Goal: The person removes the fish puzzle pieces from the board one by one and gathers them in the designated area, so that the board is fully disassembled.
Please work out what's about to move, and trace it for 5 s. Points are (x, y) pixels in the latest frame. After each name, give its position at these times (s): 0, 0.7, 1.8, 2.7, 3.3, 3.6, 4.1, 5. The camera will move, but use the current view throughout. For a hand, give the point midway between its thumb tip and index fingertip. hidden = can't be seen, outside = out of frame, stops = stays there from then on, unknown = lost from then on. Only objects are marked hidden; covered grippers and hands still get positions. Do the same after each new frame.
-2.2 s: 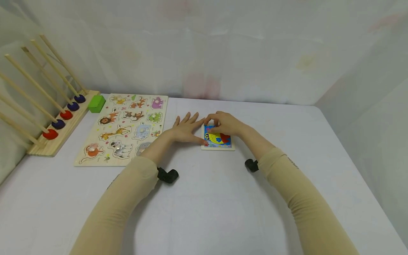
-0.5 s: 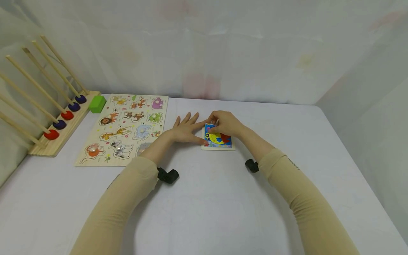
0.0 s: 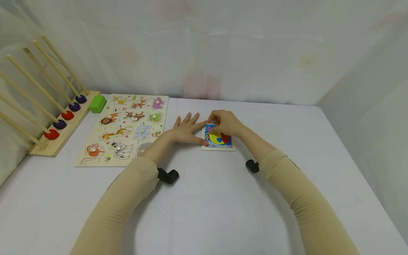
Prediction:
blue corner puzzle piece: (209, 127) (209, 125) (236, 112) (243, 114) (241, 116) stops
right hand: (204, 127) (206, 123) (232, 108) (240, 111) (238, 114) (238, 114) (238, 114) (228, 107)

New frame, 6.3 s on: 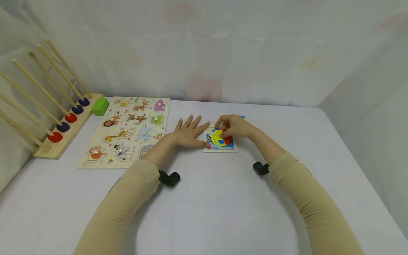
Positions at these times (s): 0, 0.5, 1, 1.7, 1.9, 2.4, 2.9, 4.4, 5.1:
yellow, blue and red edge puzzle piece: (219, 131) (218, 131) (219, 131) (218, 131) (219, 131) (219, 130) (218, 130) (251, 115) (253, 116)
right hand: (214, 132) (211, 133) (211, 133) (211, 133) (211, 132) (211, 131) (212, 129) (250, 111) (253, 114)

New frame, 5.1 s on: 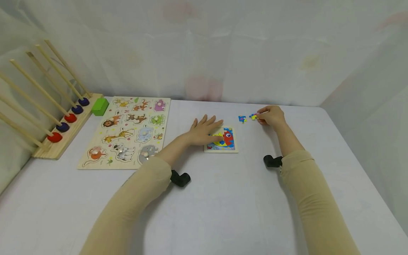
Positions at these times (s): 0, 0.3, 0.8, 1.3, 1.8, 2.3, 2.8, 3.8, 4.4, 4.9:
right hand: (254, 114) (254, 114) (254, 114) (251, 103) (226, 110) (223, 125) (223, 132) stops

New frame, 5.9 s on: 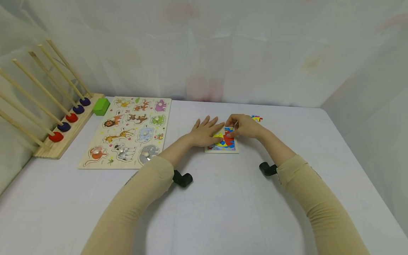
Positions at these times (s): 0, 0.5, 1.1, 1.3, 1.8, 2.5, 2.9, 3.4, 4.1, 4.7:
red and blue fish-eye puzzle piece: (229, 131) (229, 131) (228, 130) (229, 131) (232, 125) (254, 114) (264, 113) (268, 118) stops
right hand: (223, 132) (223, 132) (224, 130) (224, 129) (228, 121) (251, 110) (262, 110) (266, 115) (267, 116) (263, 108)

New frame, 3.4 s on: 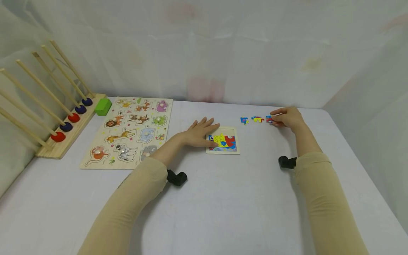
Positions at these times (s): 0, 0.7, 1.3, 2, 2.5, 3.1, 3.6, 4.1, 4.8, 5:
right hand: (268, 115) (268, 117) (265, 109) (227, 114) (215, 129) (212, 139) stops

